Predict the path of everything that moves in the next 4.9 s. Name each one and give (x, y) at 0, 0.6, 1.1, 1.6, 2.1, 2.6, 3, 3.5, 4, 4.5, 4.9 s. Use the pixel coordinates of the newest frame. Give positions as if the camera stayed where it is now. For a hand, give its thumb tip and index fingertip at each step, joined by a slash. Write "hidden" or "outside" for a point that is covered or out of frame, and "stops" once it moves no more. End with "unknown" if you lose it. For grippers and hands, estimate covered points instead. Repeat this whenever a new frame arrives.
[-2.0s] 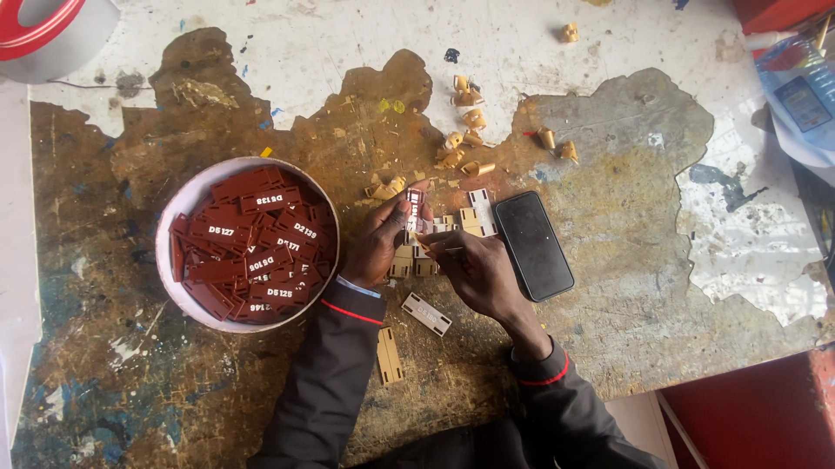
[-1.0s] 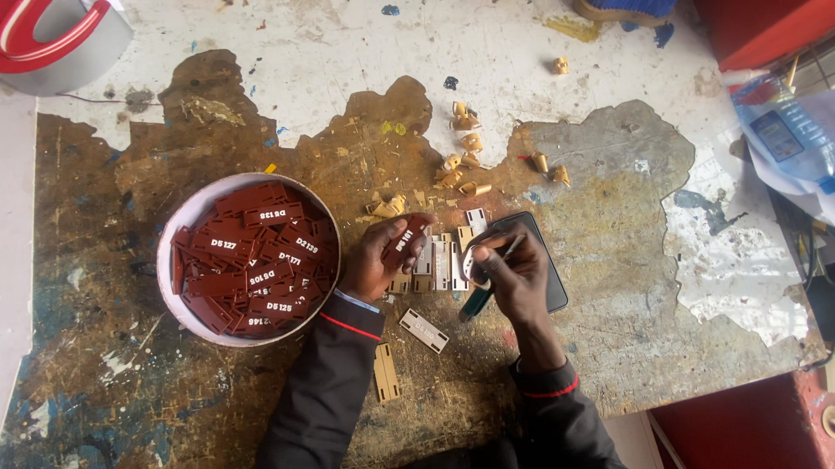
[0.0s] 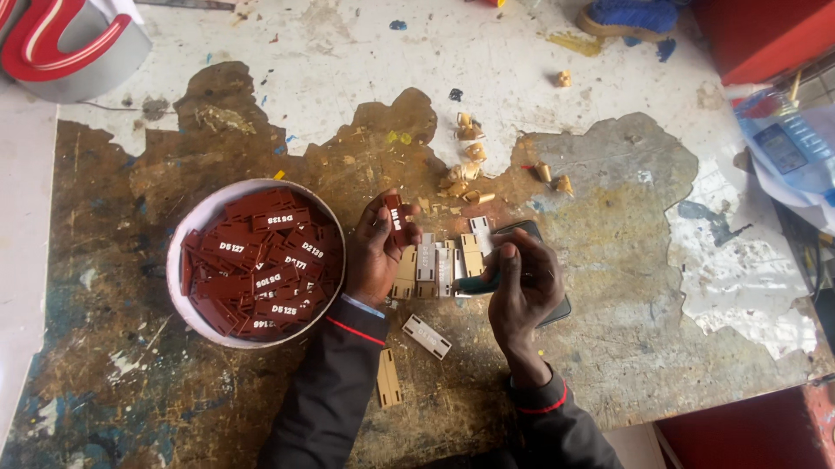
dark red plastic number tag: (395, 220) (400, 219) (409, 221) (424, 222) stops
teal utility knife: (483, 279) (468, 267) (445, 275) (449, 268) (447, 271) (446, 271) (446, 267) (445, 262) (449, 261) stops
left hand: (386, 211)/(394, 192) (391, 217)/(395, 187) (404, 217)/(401, 193) (422, 233)/(423, 211) (419, 231)/(419, 217) (419, 232)/(417, 224) (421, 232)/(418, 225) (427, 230)/(427, 217) (418, 227)/(423, 216) (422, 236)/(425, 220) (423, 235)/(425, 222)
right hand: (508, 243)/(515, 229) (471, 243)/(467, 225) (430, 256)/(429, 278) (435, 252)/(435, 275) (433, 256)/(432, 278) (432, 258)/(431, 281) (435, 257)/(434, 278) stops

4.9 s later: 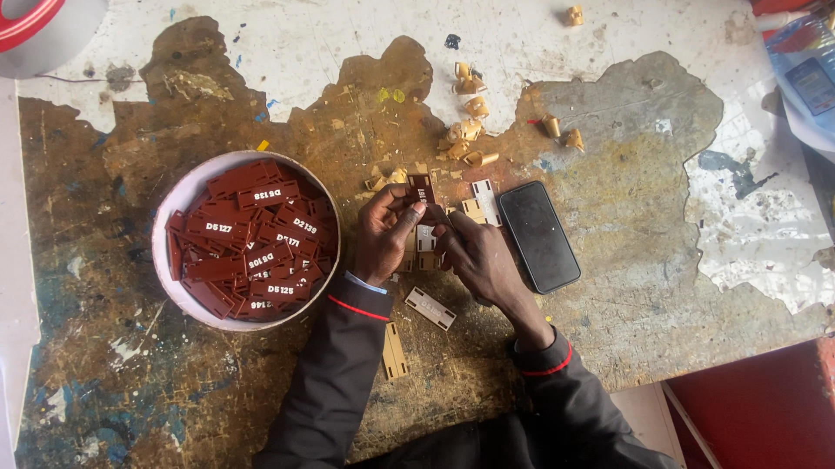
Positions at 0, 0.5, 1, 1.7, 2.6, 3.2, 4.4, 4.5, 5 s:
dark red plastic number tag: (421, 195) (420, 199) (423, 202) (417, 194) (398, 193) (398, 189) (428, 203) stops
teal utility knife: (453, 240) (453, 243) (456, 244) (456, 231) (450, 233) (476, 240) (452, 234) stops
left hand: (422, 205)/(423, 190) (420, 205)/(420, 196) (424, 210)/(419, 206) (422, 206)/(414, 179) (414, 211)/(412, 177) (412, 199)/(403, 171) (423, 214)/(435, 183) stops
right hand: (440, 228)/(440, 249) (439, 229)/(439, 252) (437, 230)/(435, 255) (442, 226)/(439, 247) (439, 232)/(437, 248) (475, 210)/(460, 218) (446, 227)/(446, 246) stops

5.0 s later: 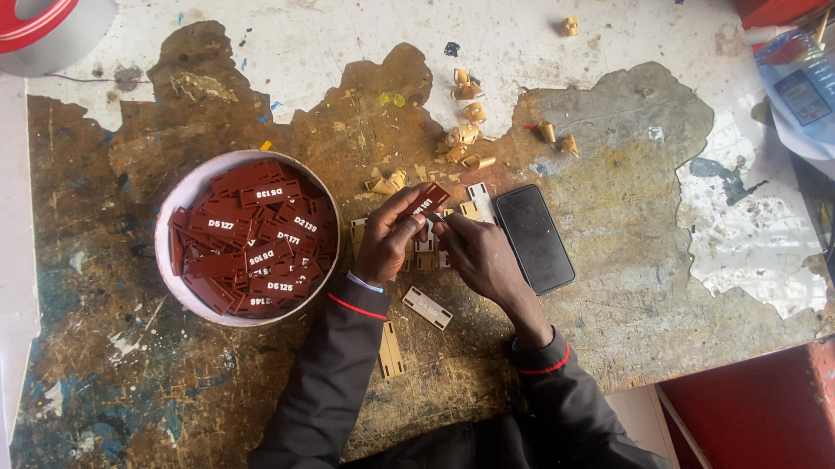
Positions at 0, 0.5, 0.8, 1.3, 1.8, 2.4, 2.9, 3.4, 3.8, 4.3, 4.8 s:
dark red plastic number tag: (424, 205) (422, 207) (414, 205) (418, 202) (423, 204) (426, 205) (419, 201) (429, 197) (426, 198) (446, 189) (433, 195)
teal utility knife: (451, 233) (470, 227) (461, 229) (462, 227) (459, 228) (459, 231) (460, 232) (464, 230) (459, 232) (483, 227) (472, 228)
left hand: (423, 215)/(434, 183) (416, 212)/(415, 193) (419, 214)/(408, 195) (415, 199)/(422, 190) (421, 204)/(429, 191) (424, 206)/(428, 190) (408, 203)/(403, 167) (423, 207)/(416, 187) (421, 205)/(422, 203) (427, 217)/(424, 195) (415, 208)/(405, 194)
right hand: (441, 227)/(444, 246) (453, 217)/(453, 232) (446, 225)/(455, 221) (446, 224)/(451, 228) (445, 224)/(445, 231) (443, 226)/(444, 231) (447, 228)/(446, 229) (441, 230)/(451, 239) (441, 232)/(448, 237) (450, 216)/(456, 228) (446, 223)/(451, 234)

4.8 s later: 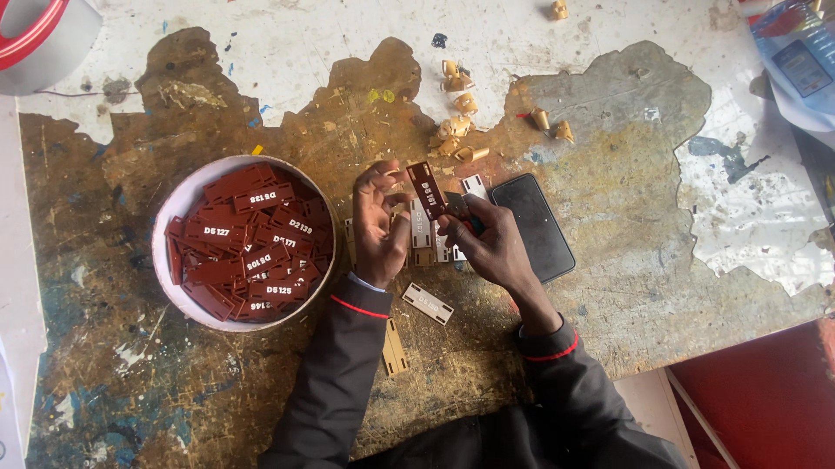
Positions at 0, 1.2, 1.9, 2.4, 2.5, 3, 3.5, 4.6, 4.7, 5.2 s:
dark red plastic number tag: (427, 190) (421, 205) (420, 209) (419, 208) (418, 208) (419, 210) (420, 210) (422, 212) (424, 212) (422, 205)
teal utility knife: (467, 221) (451, 240) (446, 238) (444, 234) (444, 234) (443, 234) (444, 233) (445, 234) (445, 234) (451, 230)
left hand: (409, 204)/(398, 190) (414, 208)/(426, 199) (413, 209)/(427, 205) (413, 210)/(428, 206) (413, 210)/(428, 206) (413, 210)/(428, 203) (413, 211)/(428, 205) (414, 211)/(430, 202) (413, 211)/(431, 203) (414, 208)/(423, 178)
right hand: (441, 217)/(447, 228) (438, 221)/(436, 249) (433, 226)/(435, 251) (436, 227)/(437, 250) (436, 226)/(438, 249) (437, 226)/(439, 250) (438, 226)/(440, 249) (438, 227)/(443, 248) stops

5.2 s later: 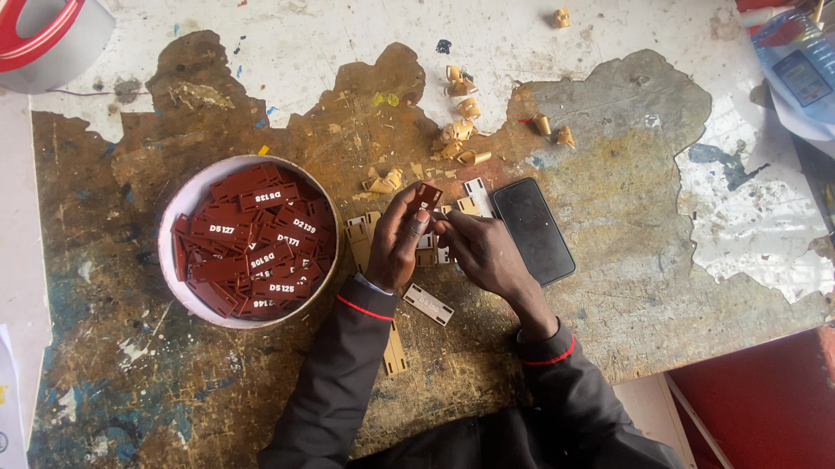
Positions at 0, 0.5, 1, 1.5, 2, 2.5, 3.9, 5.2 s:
dark red plastic number tag: (423, 206) (423, 206) (423, 208) (424, 208) (426, 212) (421, 210) (424, 206) (398, 195)
left hand: (416, 209)/(425, 179) (423, 213)/(431, 195) (422, 213)/(432, 203) (423, 214)/(432, 204) (421, 214)/(432, 206) (422, 215)/(428, 201) (418, 210)/(434, 199) (419, 210)/(400, 172)

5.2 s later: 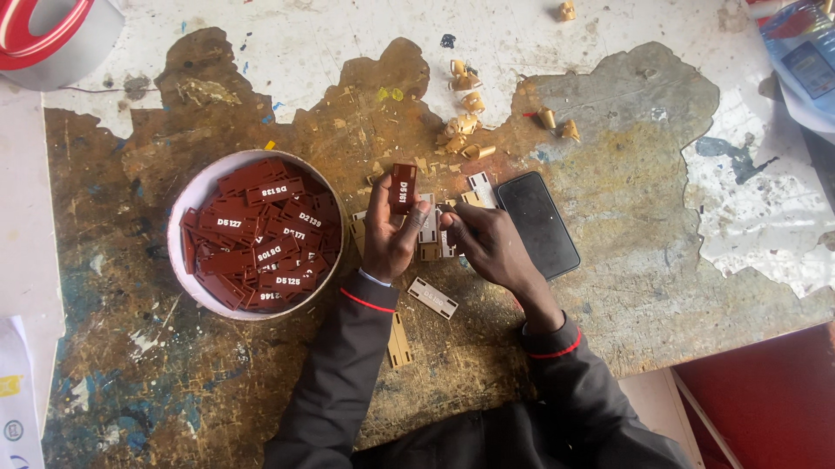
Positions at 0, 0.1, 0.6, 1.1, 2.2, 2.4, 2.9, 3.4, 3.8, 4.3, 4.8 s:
dark red plastic number tag: (403, 190) (405, 191) (406, 191) (393, 193) (395, 196) (394, 197) (401, 192) (408, 188) (401, 179) (388, 175) (411, 184)
teal utility knife: (461, 228) (461, 226) (459, 227) (464, 227) (474, 247) (472, 246) (475, 245) (493, 221) (490, 224) (469, 209) (460, 216)
left hand: (423, 205)/(404, 167) (421, 201)/(411, 173) (436, 210)/(412, 174) (416, 195)/(406, 177) (444, 226)/(414, 184) (443, 222)/(411, 181) (450, 222)/(426, 188) (423, 208)/(418, 173) (416, 193)/(419, 170) (395, 186)/(410, 171) (419, 193)/(386, 152)
right hand: (448, 219)/(450, 243) (451, 217)/(454, 242) (438, 231)/(448, 235) (438, 228)/(441, 225) (445, 235)/(442, 227) (438, 235)/(437, 224) (441, 226)/(441, 225) (478, 200)/(477, 200) (460, 205)/(472, 215) (445, 211)/(452, 199) (443, 218)/(447, 228)

